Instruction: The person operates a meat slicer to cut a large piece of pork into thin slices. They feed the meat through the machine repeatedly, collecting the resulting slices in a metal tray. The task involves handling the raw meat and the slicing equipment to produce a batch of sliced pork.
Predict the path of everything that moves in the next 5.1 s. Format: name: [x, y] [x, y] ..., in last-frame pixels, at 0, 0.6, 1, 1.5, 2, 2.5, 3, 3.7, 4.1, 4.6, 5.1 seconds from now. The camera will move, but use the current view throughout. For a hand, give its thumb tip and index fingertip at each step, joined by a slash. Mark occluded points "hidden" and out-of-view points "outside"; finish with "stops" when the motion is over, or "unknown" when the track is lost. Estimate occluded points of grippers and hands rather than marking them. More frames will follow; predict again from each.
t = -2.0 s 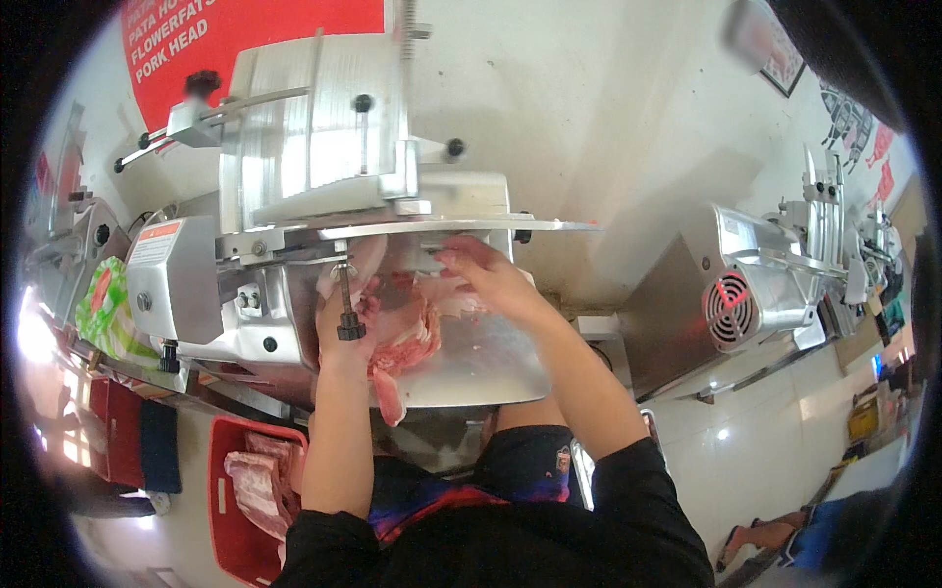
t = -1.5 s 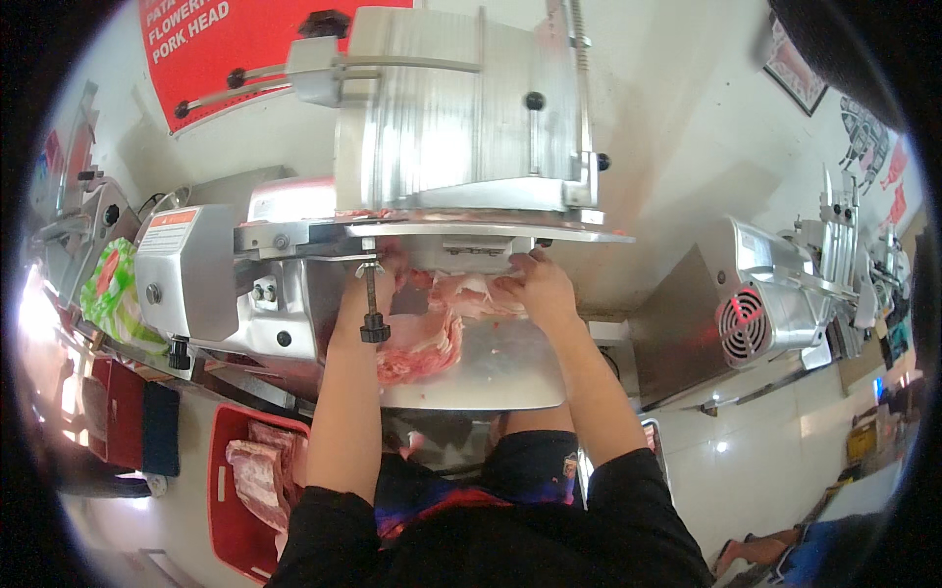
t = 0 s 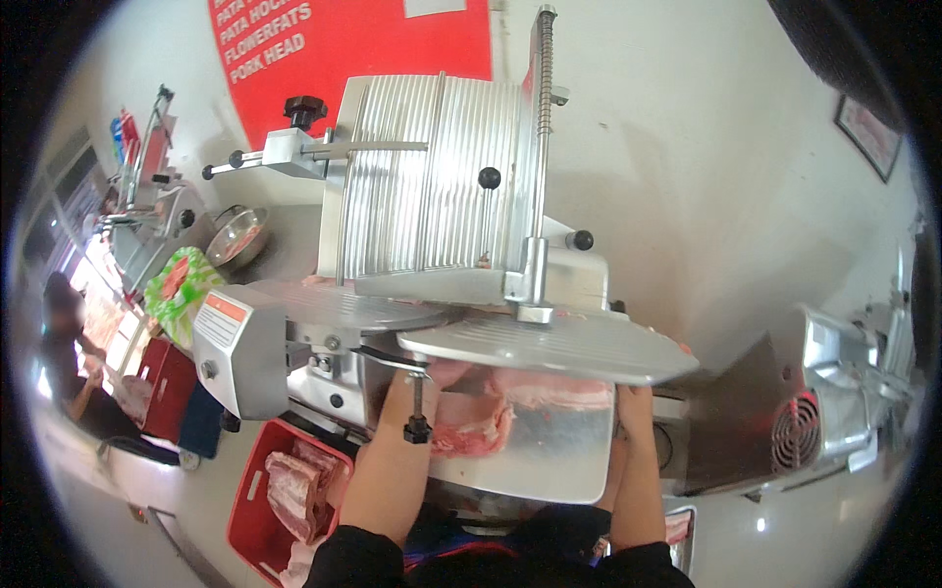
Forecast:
thick stack of pork slices: [468, 426] [468, 426] [468, 426] [468, 426] [468, 426] [468, 426] [466, 431] [502, 403] [526, 439] [541, 454] [612, 500]
small white piece of pork fat: hidden hidden hidden hidden [556, 369] [528, 391] [573, 389] [562, 455] [566, 455] [586, 465] hidden
left hand: [429, 301]/[462, 294] [455, 366]/[485, 362] [415, 320]/[442, 312] [422, 317]/[426, 311] [547, 361]/[539, 330] [489, 402]/[482, 370] [466, 444]/[452, 413] [486, 371]/[494, 370] [525, 412]/[535, 398] [533, 430]/[542, 411] [588, 453]/[608, 438]
right hand: [621, 377]/[625, 362] [568, 408]/[572, 387] [619, 382]/[627, 361] [575, 419]/[566, 414] [593, 415]/[594, 407] [554, 396]/[555, 376] [598, 391]/[598, 374] [571, 466]/[581, 441] [540, 456]/[571, 430] [573, 451]/[583, 437] [692, 543]/[693, 539]

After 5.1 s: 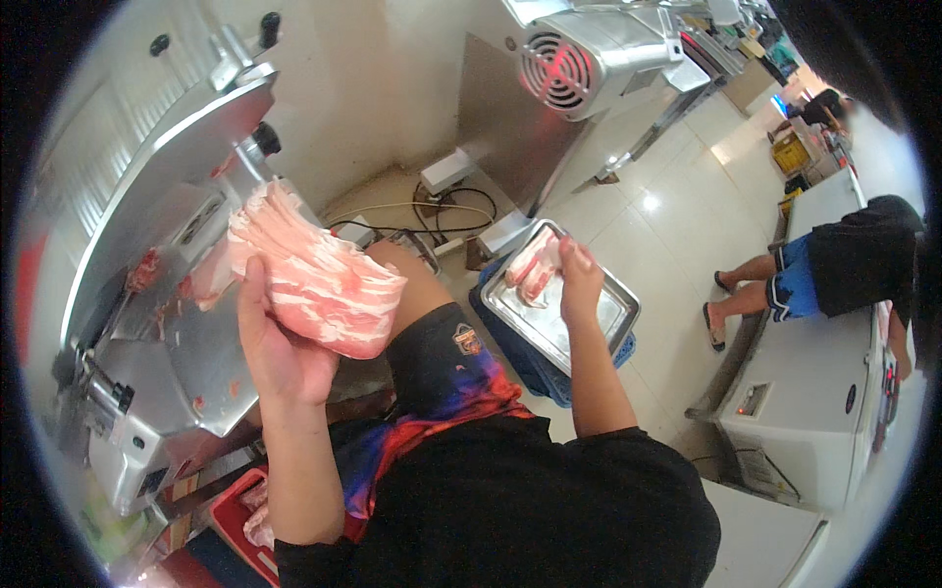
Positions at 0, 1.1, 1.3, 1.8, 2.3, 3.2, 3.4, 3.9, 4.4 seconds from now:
thick stack of pork slices: [316, 279] [518, 252] [548, 244] [567, 278] stops
thin stack of long pork slices: [213, 276] [213, 276] [213, 276] [213, 276] [213, 276] [213, 276] [248, 216] [487, 210] [625, 244]
left hand: [248, 263]/[283, 230] [494, 244]/[490, 231] [528, 233]/[510, 216] [513, 292]/[508, 257] [451, 341]/[451, 309] [251, 276]/[216, 240] [279, 275]/[240, 234] [405, 286]/[385, 225] [331, 270]/[314, 228]
right hand: [559, 245]/[559, 242] [491, 312]/[500, 280] [512, 293]/[525, 264] [542, 294]/[565, 295] [512, 314]/[524, 309] [466, 264]/[468, 250] [376, 240]/[372, 225] [520, 209]/[514, 187] [646, 235]/[647, 227]

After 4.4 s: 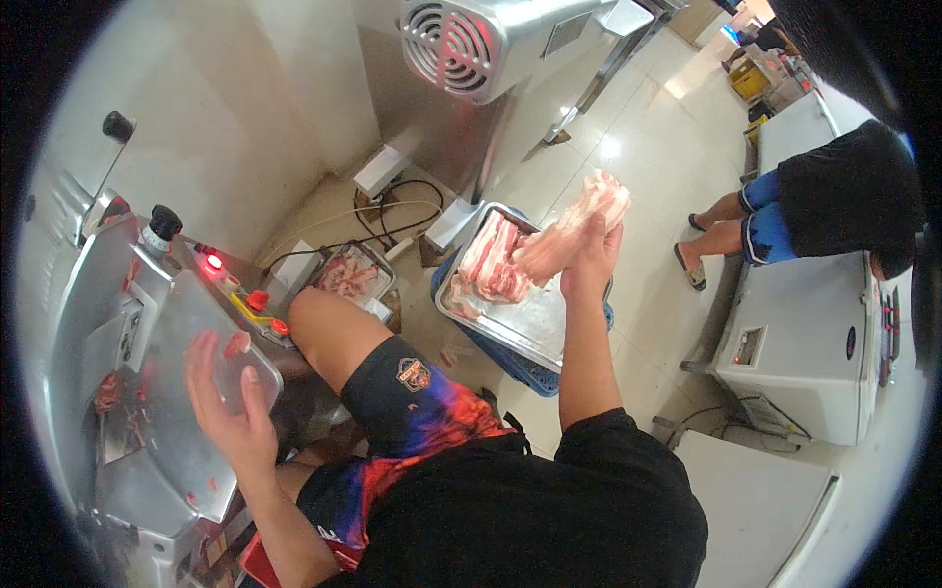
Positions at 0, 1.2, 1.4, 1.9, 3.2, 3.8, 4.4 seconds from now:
thin stack of long pork slices: [574, 228] [522, 271] stops
left hand: [243, 369]/[214, 333] [444, 330]/[447, 310] [470, 334]/[466, 294] [327, 498]/[312, 478] [335, 561]/[327, 553] outside unknown
right hand: [596, 216]/[597, 202] [469, 294]/[444, 285] [473, 285]/[460, 280] [358, 151]/[359, 104] unknown

